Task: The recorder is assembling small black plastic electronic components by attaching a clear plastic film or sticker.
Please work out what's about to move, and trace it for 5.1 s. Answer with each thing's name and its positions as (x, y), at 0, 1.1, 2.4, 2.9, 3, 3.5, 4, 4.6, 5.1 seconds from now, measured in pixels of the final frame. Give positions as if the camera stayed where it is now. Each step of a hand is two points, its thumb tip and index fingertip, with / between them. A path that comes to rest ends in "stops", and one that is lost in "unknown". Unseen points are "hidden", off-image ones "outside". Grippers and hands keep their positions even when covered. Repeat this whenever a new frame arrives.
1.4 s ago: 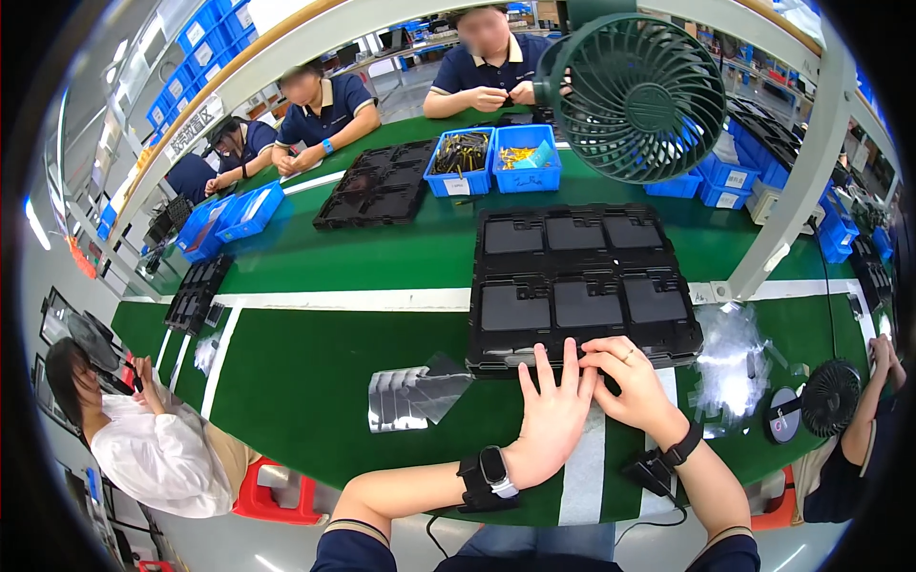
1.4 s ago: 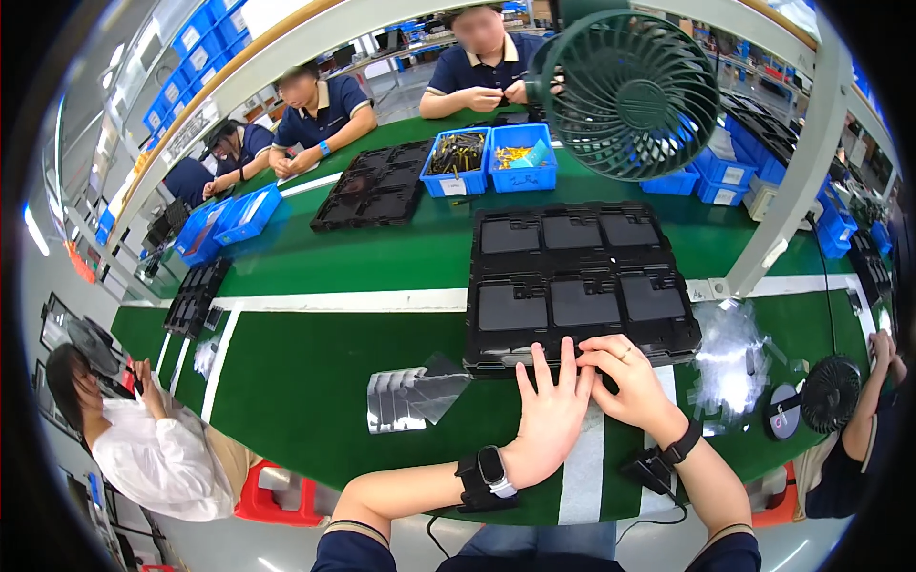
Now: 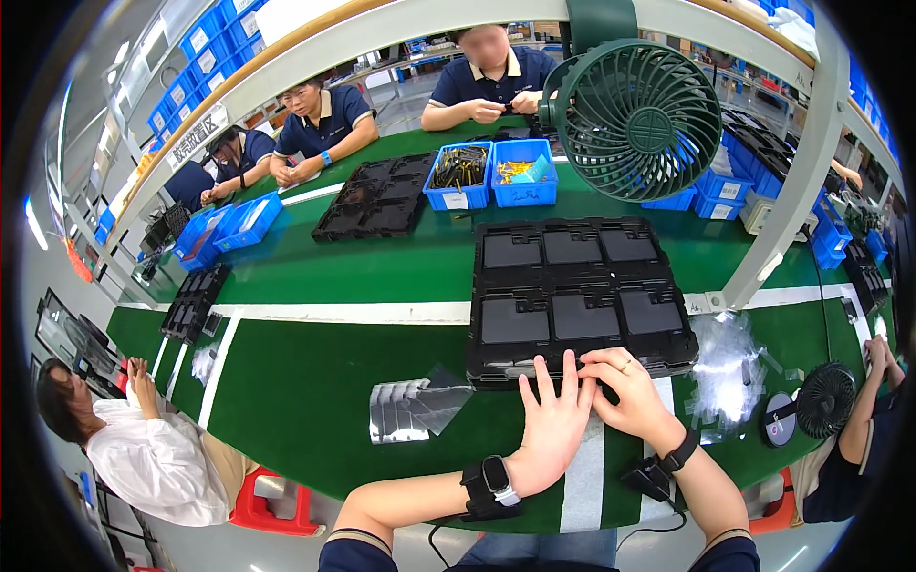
right hand: (595, 390)/(585, 374) (594, 389)/(585, 373) (594, 377)/(577, 364) (594, 378)/(578, 364) (591, 380)/(577, 367) (586, 384)/(572, 371) (590, 386)/(575, 374) (590, 385)/(579, 363) (586, 383)/(575, 357)

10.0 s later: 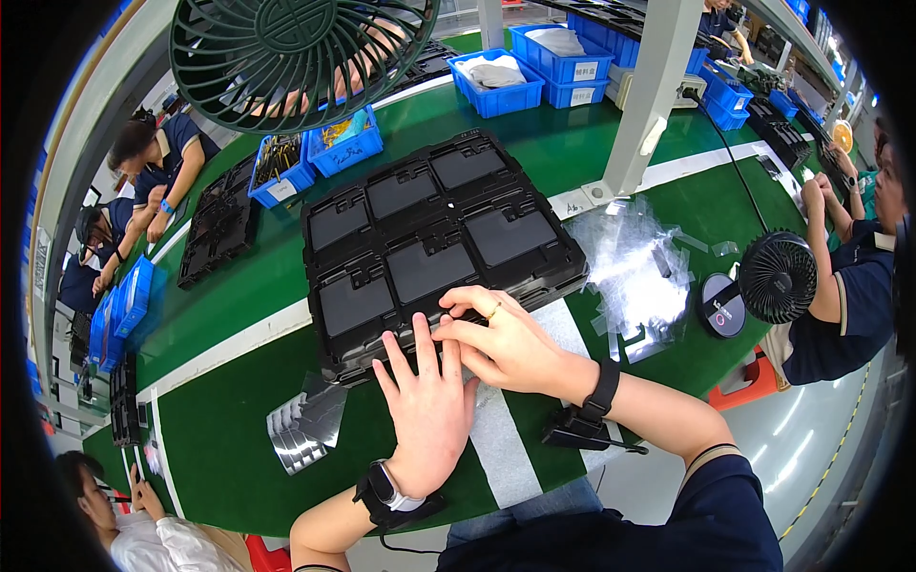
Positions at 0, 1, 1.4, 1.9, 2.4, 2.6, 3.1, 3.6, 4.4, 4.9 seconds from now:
right hand: (460, 346)/(440, 333) (462, 345)/(441, 336) (459, 351)/(444, 335) (455, 350)/(444, 338) (465, 332)/(449, 309) (479, 324)/(462, 301) (482, 344)/(464, 326) (486, 348)/(467, 339) (484, 327)/(455, 322) (483, 329)/(455, 327)

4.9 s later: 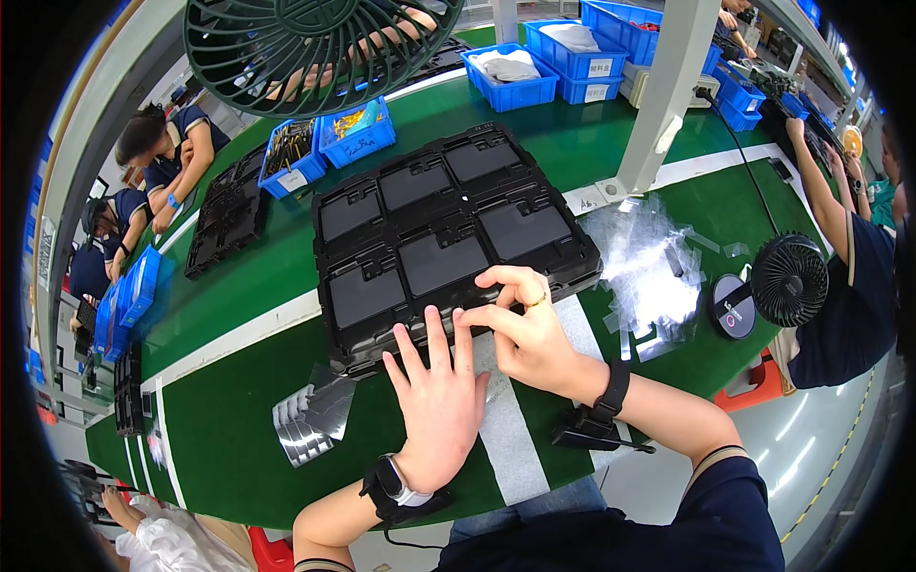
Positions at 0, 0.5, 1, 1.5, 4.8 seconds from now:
left hand: (479, 377)/(452, 319) (477, 378)/(458, 317) (479, 375)/(458, 314) (487, 368)/(469, 307) (489, 366)/(468, 308)

